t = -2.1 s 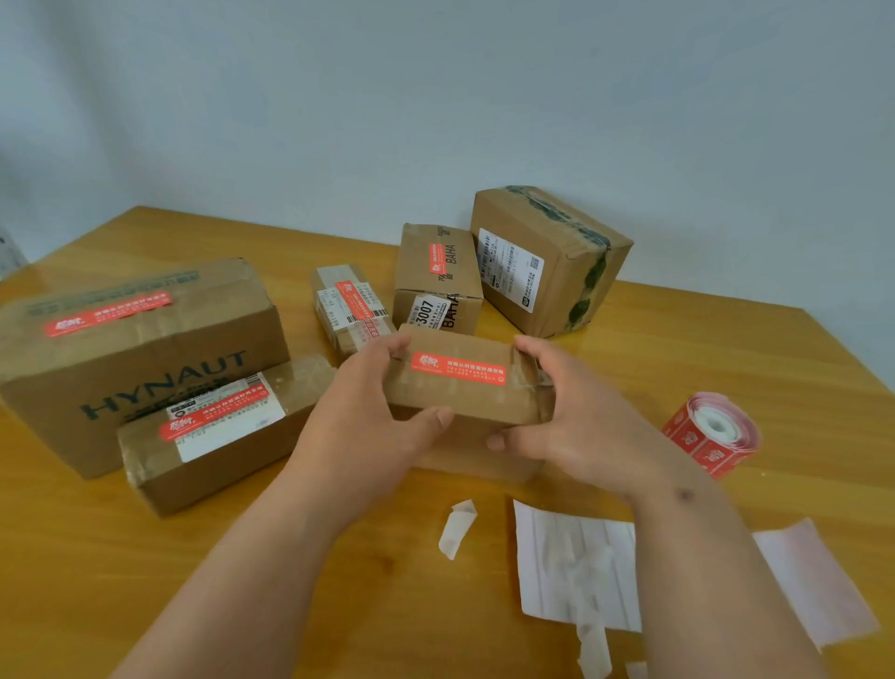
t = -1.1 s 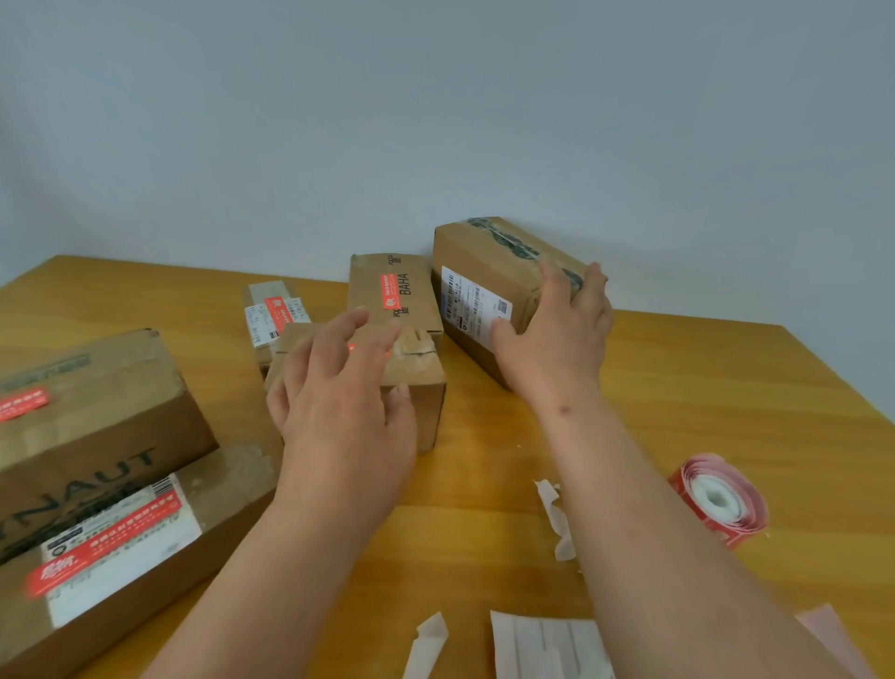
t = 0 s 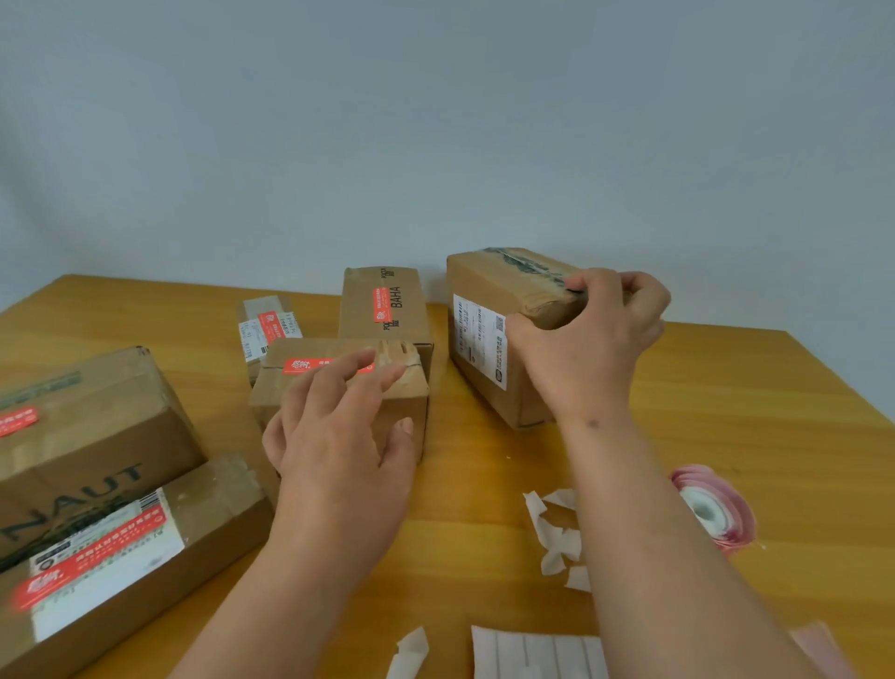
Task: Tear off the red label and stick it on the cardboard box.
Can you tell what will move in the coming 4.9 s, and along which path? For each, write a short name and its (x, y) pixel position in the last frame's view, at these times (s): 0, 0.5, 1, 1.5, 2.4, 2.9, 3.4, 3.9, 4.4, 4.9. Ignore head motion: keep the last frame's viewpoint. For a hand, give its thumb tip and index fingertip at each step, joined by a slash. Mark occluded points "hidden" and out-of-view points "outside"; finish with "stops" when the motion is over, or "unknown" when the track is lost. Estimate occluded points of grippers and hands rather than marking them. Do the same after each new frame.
cardboard box with green patterned tape: (515, 330) (500, 441) (487, 583) (438, 518) (431, 500) stops
strip of red labels: (545, 657) (545, 657) (545, 657) (545, 657) outside (553, 628) (549, 655) (565, 672) outside (558, 673)
left hand: (408, 415)/(405, 353) (233, 460)/(166, 353) (182, 561)/(220, 424) (295, 488)/(261, 441) outside/(523, 676) (535, 649)/(550, 667) (560, 619)/(568, 675) (571, 633)/outside (566, 635)/outside (574, 641)/outside
right hand: (519, 316)/(566, 282) (645, 478)/(694, 379) (725, 591)/(736, 476) (561, 486)/(556, 447) outside/(512, 646) (579, 641)/(574, 667) (546, 636)/(566, 656) (552, 655)/outside outside outside

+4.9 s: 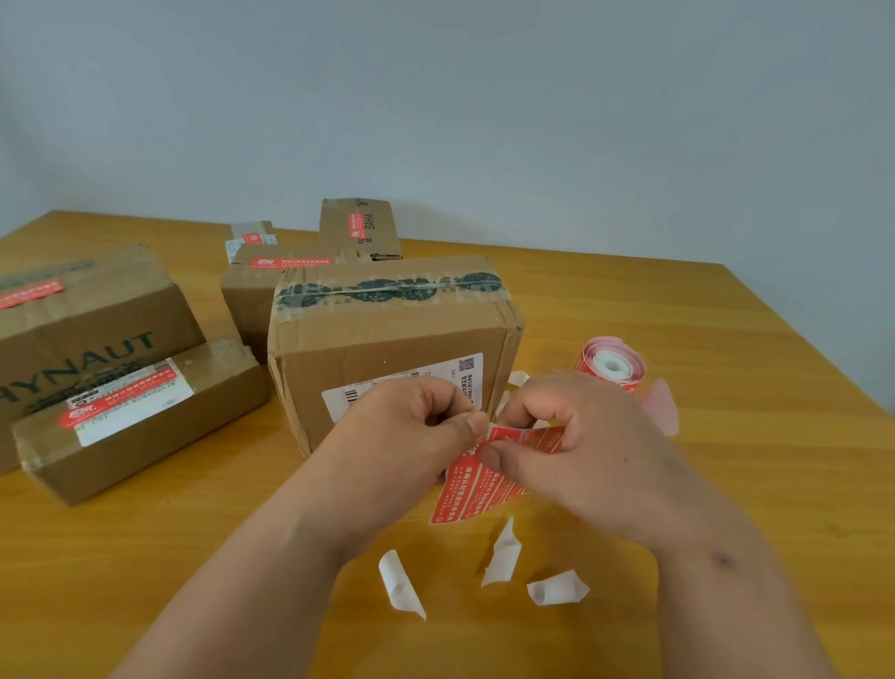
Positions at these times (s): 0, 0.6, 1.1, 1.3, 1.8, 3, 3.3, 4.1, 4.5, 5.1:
strip of red labels: (492, 476) (500, 460) (509, 458) (508, 459) (516, 461) (528, 469) (535, 495) (528, 466) (535, 463) (557, 474)
red label: hidden hidden hidden hidden (463, 442) (463, 429) (476, 429) (455, 411) (443, 397) (441, 412)
left hand: (489, 406)/(483, 447) (486, 397)/(494, 430) (492, 406)/(492, 428) (488, 402)/(490, 429) (483, 397)/(484, 429) (481, 385)/(484, 407) (495, 389)/(498, 416) (464, 386)/(467, 395) (443, 378)/(453, 388) (459, 389)/(458, 373)
right hand: (473, 447)/(502, 454) (480, 448)/(505, 451) (478, 454)/(491, 403) (480, 446)/(514, 455) (482, 432)/(533, 452) (473, 448)/(501, 438) (477, 455)/(516, 463) (475, 437)/(517, 451) (494, 435)/(515, 433) (510, 375)/(542, 306)

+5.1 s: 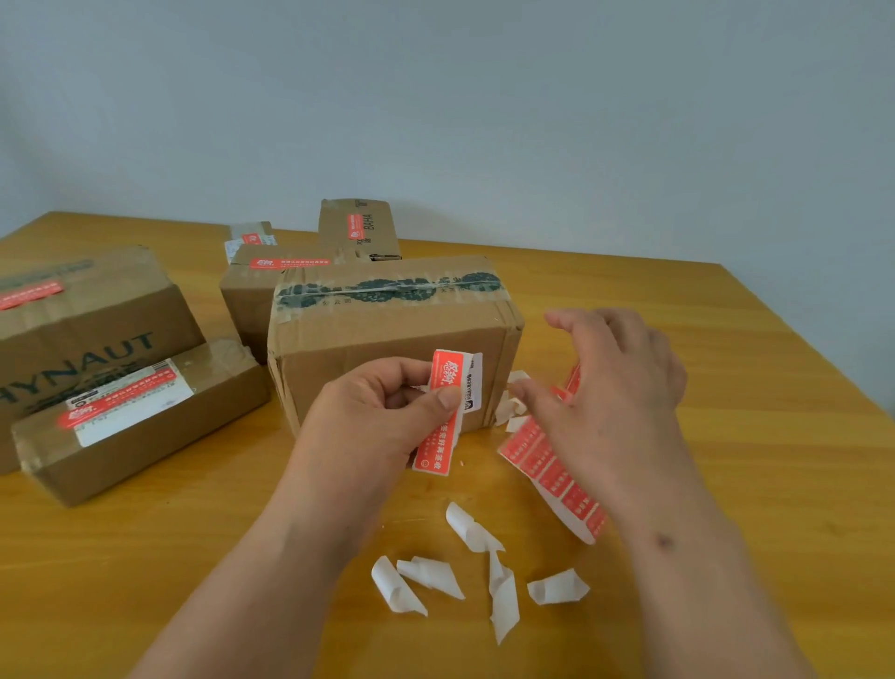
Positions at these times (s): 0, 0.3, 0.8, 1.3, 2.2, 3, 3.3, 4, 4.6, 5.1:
strip of red labels: (557, 473) (561, 491) stops
red label: (441, 412) (452, 425) (467, 410) (485, 391) (457, 419) (460, 368) (473, 345) (438, 405) (442, 413) (419, 286)
left hand: (458, 388)/(458, 373) (473, 391)/(485, 388) (463, 381)/(439, 366) (490, 396)/(505, 395) (457, 369)/(468, 394) (458, 369)/(464, 361) (480, 396)/(488, 372) (413, 353)/(427, 338) (453, 367)/(413, 239) (380, 311)/(382, 328)
right hand: (509, 374)/(542, 306) (492, 369)/(486, 392) (491, 390)/(477, 417) (492, 391)/(467, 402) (480, 406)/(474, 424) (483, 350)/(462, 400) (489, 359)/(473, 388) (485, 371)/(472, 342) (425, 340)/(415, 342) (453, 241)/(445, 232)

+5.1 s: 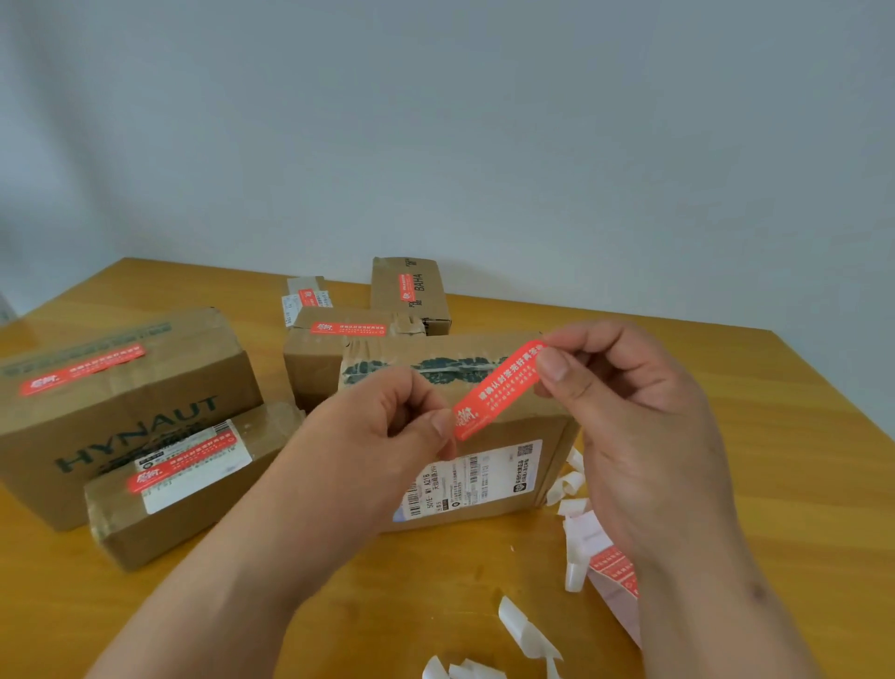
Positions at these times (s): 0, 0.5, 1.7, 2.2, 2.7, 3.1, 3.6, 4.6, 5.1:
red label: (498, 391) (445, 355) (458, 363) (461, 368) (460, 371) (464, 371) (457, 369) stops
left hand: (455, 409)/(459, 430) (424, 357)/(429, 371) (421, 340)/(403, 356) (425, 348)/(411, 357) (409, 346)/(414, 349) (440, 358)/(412, 345) (401, 347)/(413, 324) (378, 350)/(405, 328) (538, 470)/(553, 474)
right hand: (542, 358)/(535, 349) (517, 309)/(523, 300) (491, 331)/(486, 341) (490, 340)/(487, 348) (512, 340)/(500, 326) (487, 353)/(492, 318) (501, 335)/(500, 319) (557, 343)/(528, 330) (637, 509)/(633, 492)

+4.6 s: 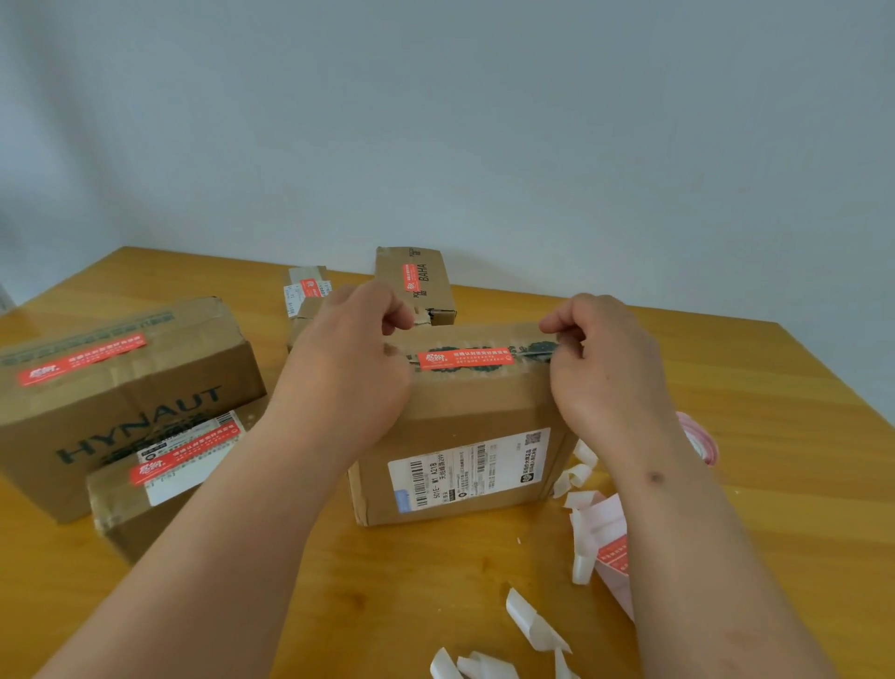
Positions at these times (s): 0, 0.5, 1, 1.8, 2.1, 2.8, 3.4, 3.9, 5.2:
strip of red labels: (610, 549) (610, 549) (632, 546) (611, 575) (605, 584) (603, 587) (602, 591) (611, 584) (648, 588)
red label: hidden hidden hidden hidden hidden hidden hidden (583, 572) (577, 548)
left hand: (385, 340)/(413, 317) (551, 463)/(566, 467) (579, 537)/(595, 536) (626, 522)/(623, 555) (618, 526)/(616, 542) (603, 521)/(606, 561) (605, 518)/(606, 559) (612, 515)/(616, 529) (603, 511)/(551, 415)
right hand: (567, 333)/(538, 320) (649, 503)/(645, 485) (656, 555)/(654, 481) (614, 534)/(630, 563) (609, 545)/(626, 578) (604, 564)/(622, 586) (597, 559)/(619, 579) (598, 567)/(623, 567) (598, 549)/(660, 586)

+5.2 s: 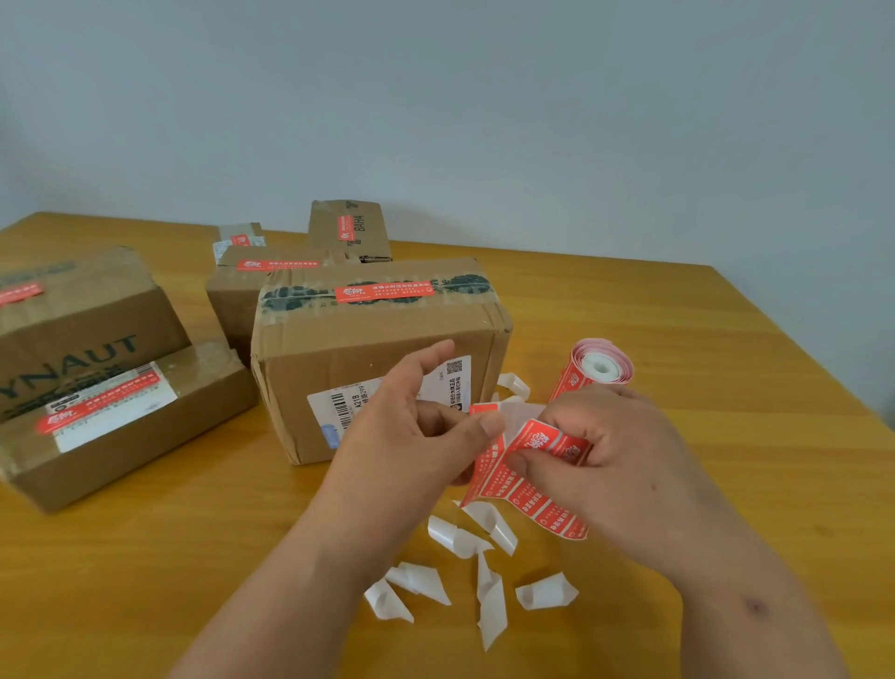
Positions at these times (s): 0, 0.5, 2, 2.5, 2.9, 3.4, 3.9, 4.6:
strip of red labels: (543, 476) (551, 475) (552, 510) stops
red label: (482, 451) (475, 428) (493, 382) (486, 391) (473, 400) (482, 429) (472, 411) (561, 330)
white backing paper scrap: hidden hidden hidden hidden hidden hidden (489, 437) (453, 494)
left hand: (504, 413)/(462, 333) (485, 416)/(440, 320) (495, 399)/(416, 280) (491, 448)/(456, 340) (484, 446)/(452, 343) (489, 428)/(452, 334) (466, 436)/(465, 373) (456, 469)/(460, 493)
right hand: (501, 450)/(556, 475) (521, 452)/(550, 464) (499, 402)/(493, 407) (497, 408)/(500, 403) (487, 416)/(484, 421) (486, 444)/(487, 447) (516, 420)/(509, 440) (604, 370)/(591, 390)

